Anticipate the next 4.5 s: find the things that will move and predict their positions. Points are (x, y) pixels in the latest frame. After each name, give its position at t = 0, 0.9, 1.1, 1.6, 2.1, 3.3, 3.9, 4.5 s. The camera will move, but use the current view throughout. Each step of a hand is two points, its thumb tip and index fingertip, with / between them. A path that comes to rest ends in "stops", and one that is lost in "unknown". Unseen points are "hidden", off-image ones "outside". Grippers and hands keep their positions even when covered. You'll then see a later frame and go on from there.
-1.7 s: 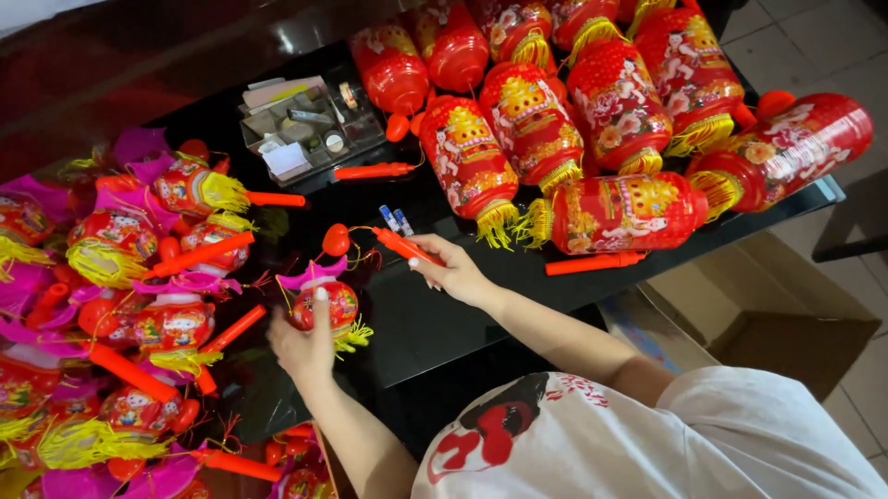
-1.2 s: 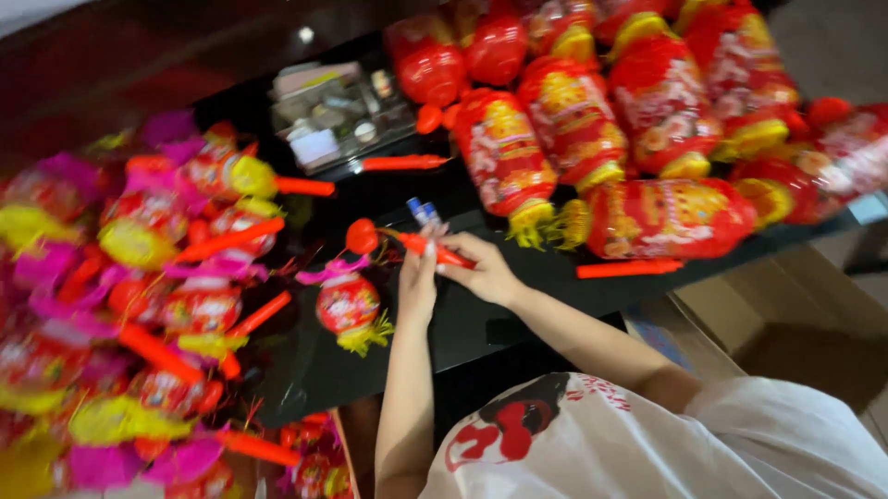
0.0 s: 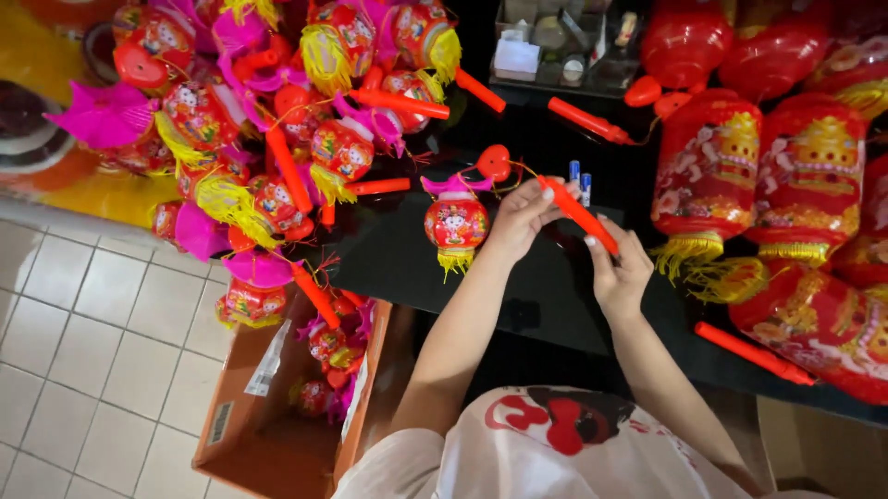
red plastic lantern handle: (580, 215) (575, 210) (577, 211) (574, 209) (571, 208) (529, 194) (536, 193) (525, 193)
left hand: (555, 191)/(563, 178) (545, 188)/(555, 173) (546, 188)/(555, 174) (545, 188)/(555, 174) (541, 187)/(551, 174) (525, 179)/(518, 182) (529, 168)/(526, 181) (523, 164)/(521, 177)
right hand: (593, 237)/(598, 221) (605, 237)/(601, 219) (598, 237)/(602, 219) (605, 234)/(606, 214) (600, 238)/(605, 213) (571, 207)/(589, 188) (587, 180)/(592, 166) (570, 165)/(593, 153)

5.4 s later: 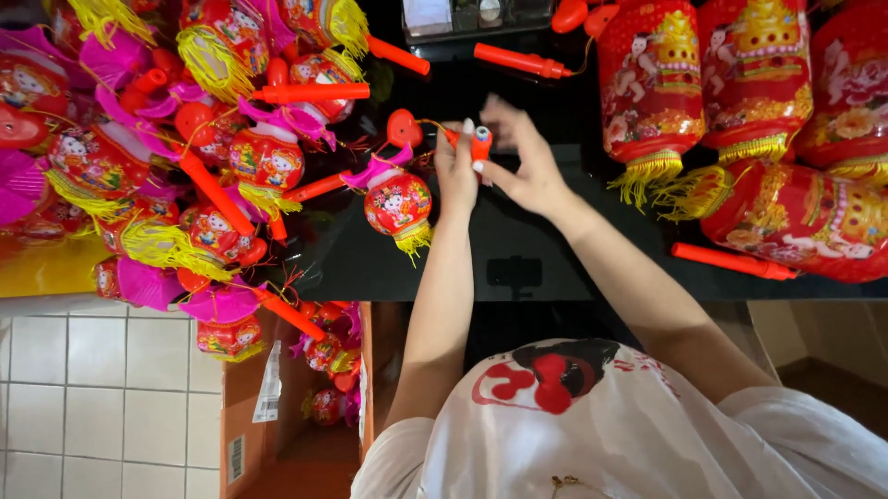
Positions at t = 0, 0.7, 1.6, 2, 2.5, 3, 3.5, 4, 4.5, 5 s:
red plastic lantern handle: (479, 150) (496, 150) (501, 145) (501, 147) (505, 152) (510, 162) (508, 163) (506, 167) (502, 168) (499, 161)
left hand: (465, 126)/(470, 133) (459, 121)/(469, 107) (483, 130)/(476, 109) (486, 132)/(477, 113) (489, 139)/(481, 114) (484, 140)/(479, 113) (483, 142)/(477, 117) (481, 146)/(476, 120) (482, 151)/(475, 126) (491, 144)/(473, 129)
right hand: (479, 160)/(492, 105) (493, 159)/(493, 141) (510, 147)/(507, 126) (501, 156)/(499, 137) (504, 160)/(504, 155) (512, 149)/(498, 161) (509, 150)/(494, 161) (512, 150)/(492, 164) (507, 159)/(496, 171) (500, 158)/(491, 162)

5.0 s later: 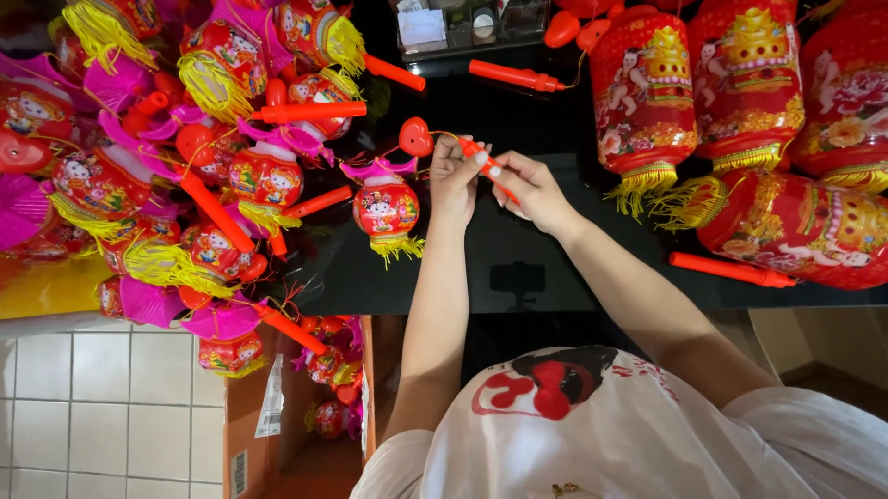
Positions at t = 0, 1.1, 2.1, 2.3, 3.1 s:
left hand: (484, 156)/(466, 141) (482, 157)/(485, 135) (484, 157)/(489, 137) stops
right hand: (493, 169)/(485, 173) (495, 165)/(494, 186) stops

